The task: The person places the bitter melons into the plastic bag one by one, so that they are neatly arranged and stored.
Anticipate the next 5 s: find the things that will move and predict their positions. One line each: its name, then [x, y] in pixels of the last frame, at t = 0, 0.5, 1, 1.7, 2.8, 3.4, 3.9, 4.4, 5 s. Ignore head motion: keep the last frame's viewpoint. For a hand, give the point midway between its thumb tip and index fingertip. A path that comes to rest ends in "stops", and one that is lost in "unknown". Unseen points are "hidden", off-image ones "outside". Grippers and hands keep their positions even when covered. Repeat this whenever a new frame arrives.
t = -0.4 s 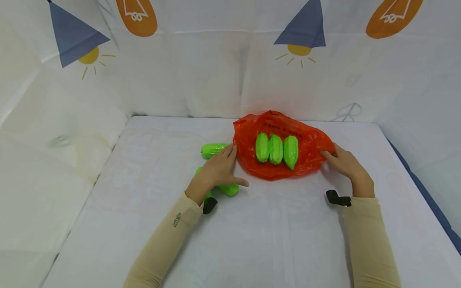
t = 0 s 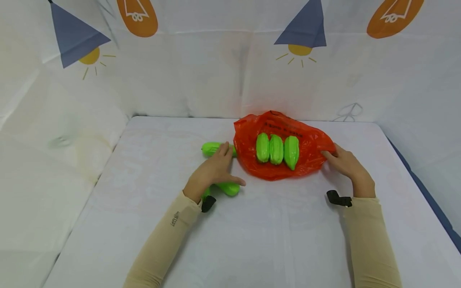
green bitter melon: [228, 186] [228, 186] [228, 186] [226, 168] [236, 168] [238, 159] [252, 158] [269, 150] [294, 144]
left hand: [240, 164] [242, 164] [226, 170] [223, 159] [240, 170] [241, 160] [254, 156] [271, 148] [296, 143]

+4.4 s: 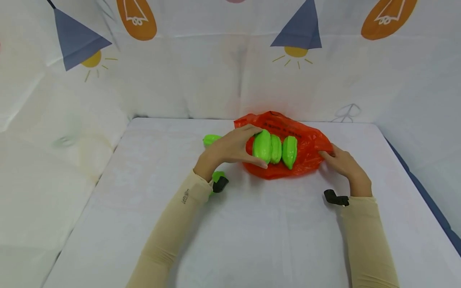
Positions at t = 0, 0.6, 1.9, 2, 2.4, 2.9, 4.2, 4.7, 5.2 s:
green bitter melon: [262, 148] [287, 143] [311, 153] [310, 152] [306, 150] [304, 149] [300, 149] stops
left hand: [267, 148] [293, 143] [320, 152] [318, 151] [312, 148] [310, 147] unknown

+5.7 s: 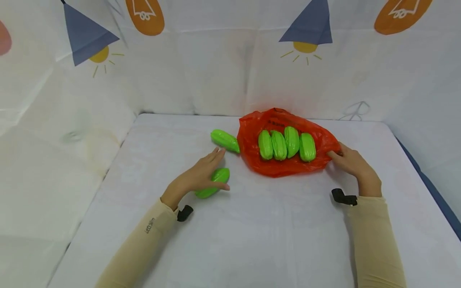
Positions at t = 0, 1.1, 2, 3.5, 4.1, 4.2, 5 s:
green bitter melon: [213, 183] [215, 169] [224, 164] [254, 140] [269, 134] [269, 134] [274, 137]
left hand: [228, 168] [217, 173] [224, 168] [256, 142] [273, 136] [272, 136] [278, 138]

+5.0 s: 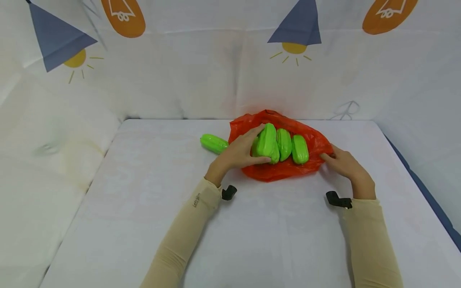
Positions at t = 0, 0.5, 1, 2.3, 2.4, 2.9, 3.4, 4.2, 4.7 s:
left hand: [271, 141] [271, 147] [272, 145] [271, 144] [271, 144] [271, 142] [266, 139] [217, 133] [225, 142]

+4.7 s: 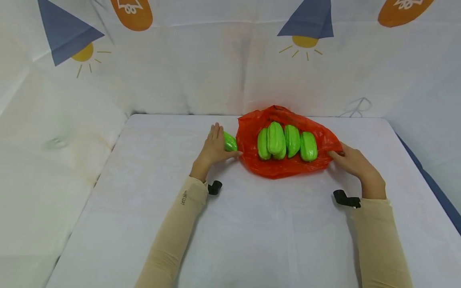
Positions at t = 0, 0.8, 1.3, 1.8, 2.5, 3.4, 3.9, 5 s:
green bitter melon: [228, 142] [223, 142] [224, 144] [230, 141] [241, 136] [261, 138] [278, 133] [299, 137]

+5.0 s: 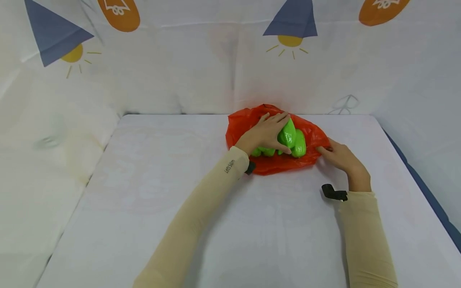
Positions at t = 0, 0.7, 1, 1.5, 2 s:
green bitter melon: [287, 134] [280, 134] [280, 133] [280, 133] [276, 133]
left hand: [293, 132] [286, 134] [286, 133] [284, 133] [272, 132]

